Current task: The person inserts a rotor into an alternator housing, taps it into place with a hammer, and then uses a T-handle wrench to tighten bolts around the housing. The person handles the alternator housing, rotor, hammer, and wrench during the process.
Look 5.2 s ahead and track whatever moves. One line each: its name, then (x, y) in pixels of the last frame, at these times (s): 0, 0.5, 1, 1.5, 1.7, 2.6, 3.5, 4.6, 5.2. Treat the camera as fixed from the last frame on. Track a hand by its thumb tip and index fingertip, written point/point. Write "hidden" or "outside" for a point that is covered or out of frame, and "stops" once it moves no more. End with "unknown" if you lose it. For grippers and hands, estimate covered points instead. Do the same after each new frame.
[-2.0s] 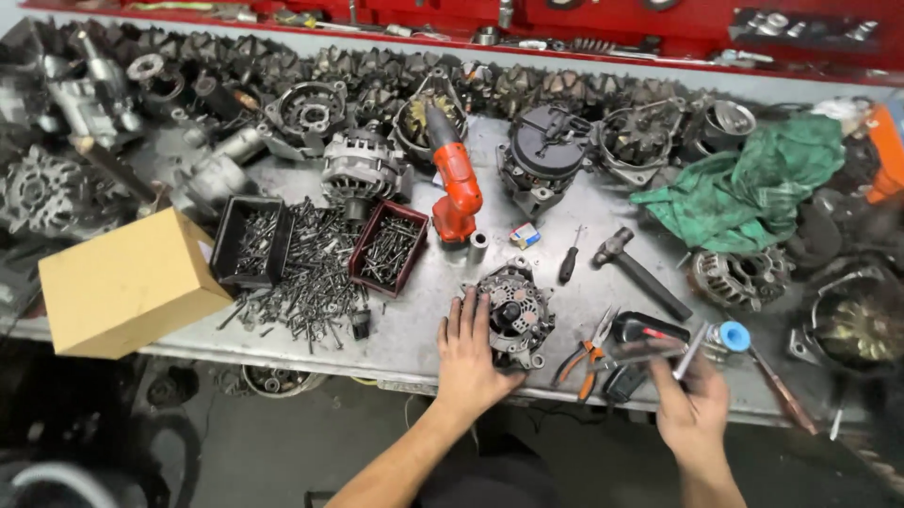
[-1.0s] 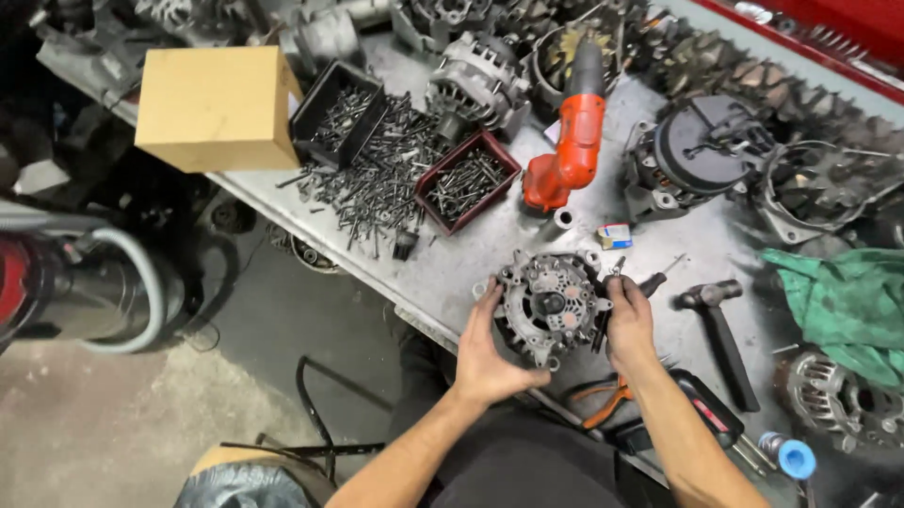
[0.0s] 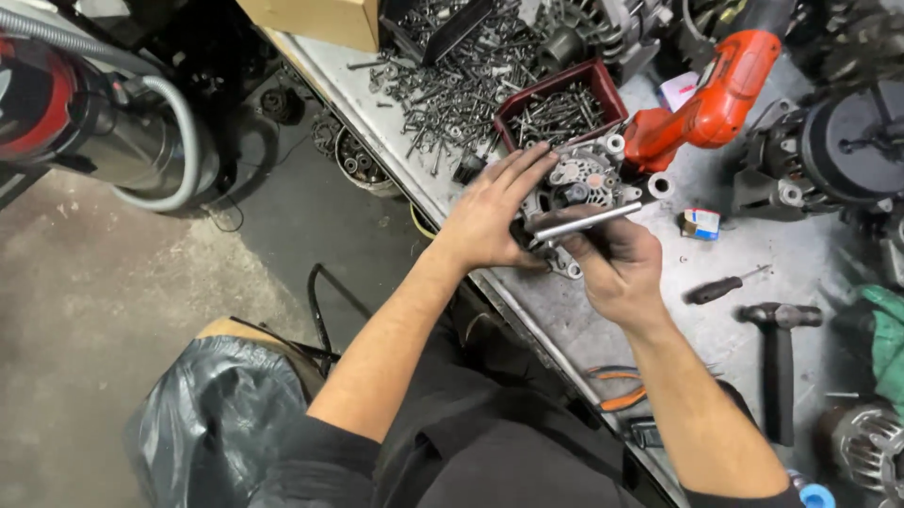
silver alternator with copper-spotted rear cover: (572, 195) (576, 183) (573, 184) (566, 176) (566, 175) (571, 191) (562, 192) (555, 186) (558, 182)
steel T-handle wrench: (579, 226) (575, 204) (554, 227) (573, 213) (576, 215) (633, 285) (604, 246) (576, 233) (561, 233)
left hand: (539, 273)/(554, 155) (543, 265)/(551, 148) (553, 249)/(548, 144) (536, 250)/(545, 139) (519, 241)/(546, 152) (523, 258)/(568, 149) (532, 251)/(524, 142) (525, 251)/(518, 138) (565, 261)/(561, 213)
right hand: (555, 234)/(555, 216) (543, 221)/(548, 214) (536, 245)/(547, 230) (532, 229)/(545, 217) (548, 225)/(557, 225) (604, 275)/(606, 291) (577, 255)/(584, 262) (530, 240)/(547, 225) (556, 254)/(554, 237)

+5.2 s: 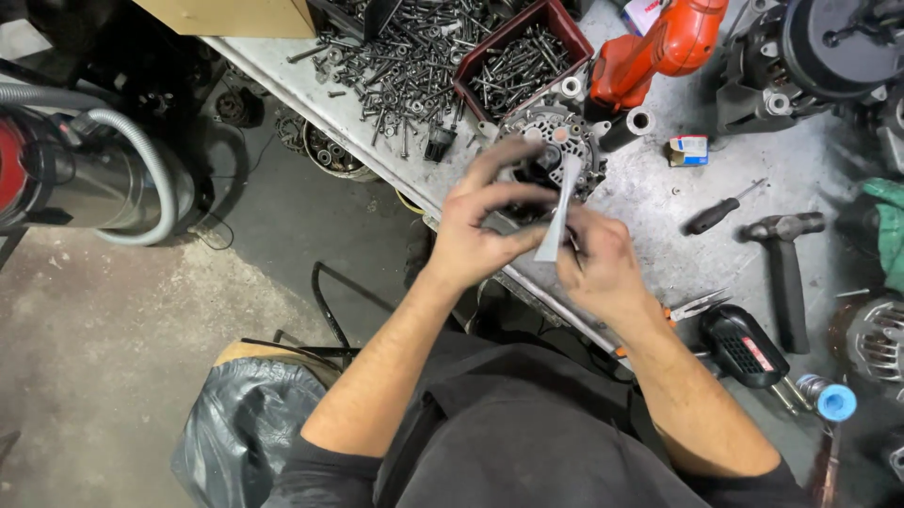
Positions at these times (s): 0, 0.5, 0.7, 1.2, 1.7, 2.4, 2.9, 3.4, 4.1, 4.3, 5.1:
steel T-handle wrench: (559, 209) (570, 198) (569, 205) (565, 202) (566, 212) (556, 207) (640, 180) (669, 124) (649, 165) (611, 171) (619, 188)
left hand: (569, 240)/(556, 192) (573, 231)/(552, 207) (565, 221)/(555, 204) (570, 213)/(560, 198) (573, 228)/(559, 198) (566, 216)/(551, 205) (559, 222)/(537, 178) (544, 221)/(536, 208) (535, 245)/(533, 145) (519, 240)/(534, 143) (622, 201)/(609, 186)
right hand: (557, 232)/(552, 214) (562, 229)/(555, 211) (561, 223)/(563, 214) (566, 224)/(562, 220) (565, 226)/(562, 229) (562, 222)/(557, 214) (625, 179)/(626, 172) (638, 149)/(641, 146) (605, 183)/(615, 182) (594, 191)/(609, 201) (606, 208)/(604, 216)

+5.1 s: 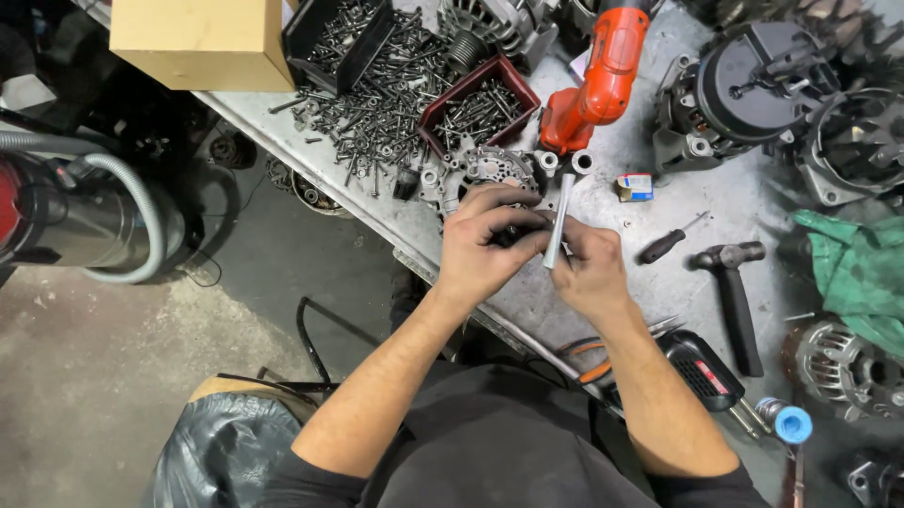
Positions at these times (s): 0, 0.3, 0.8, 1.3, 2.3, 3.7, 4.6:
steel T-handle wrench: (558, 222) (554, 218) (556, 214) (555, 220) (537, 211) (517, 192) (551, 220)
left hand: (558, 234)/(544, 220) (558, 229)/(536, 209) (549, 225)/(546, 212) (550, 231)/(541, 216) (542, 234)/(534, 215) (528, 246)/(533, 222) (528, 246)/(524, 221)
right hand: (548, 240)/(547, 247) (547, 232)/(557, 256) (545, 229)/(553, 232) (557, 230)/(551, 247) (598, 225)/(548, 215) (568, 211)/(528, 173) (530, 219)/(538, 206)

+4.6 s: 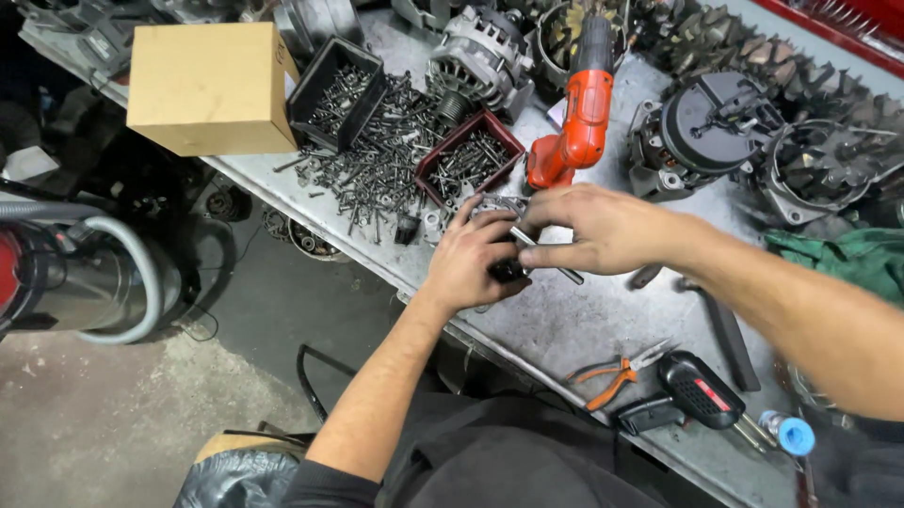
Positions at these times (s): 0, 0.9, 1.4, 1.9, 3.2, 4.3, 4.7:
silver alternator with copper-spotted rear cover: (492, 234) hidden hidden hidden (496, 266) (482, 259) (480, 253)
steel T-handle wrench: (544, 255) hidden hidden hidden (543, 193) (513, 203) (502, 200)
left hand: (524, 280)/(518, 258) (523, 302)/(548, 259) unknown
right hand: (525, 256)/(530, 243) (536, 290)/(532, 246) unknown

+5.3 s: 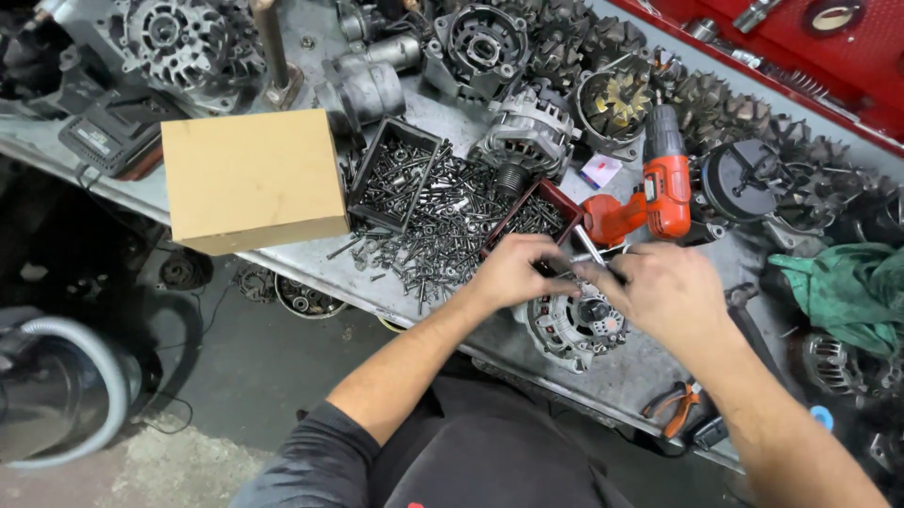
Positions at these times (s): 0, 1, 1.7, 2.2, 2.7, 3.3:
steel T-handle wrench: (590, 254) (596, 283) (598, 283) (596, 280) (590, 284) (589, 261)
left hand: (577, 294)/(569, 269) (562, 299)/(553, 282) (563, 303)/(560, 276) (563, 298)/(553, 263) (564, 298)/(561, 276) (580, 295)/(579, 263)
right hand: (590, 272)/(622, 281) (566, 289)/(574, 297) (574, 284)/(577, 282) (569, 283)/(578, 290) (617, 291)/(590, 257) (626, 282)/(607, 261)

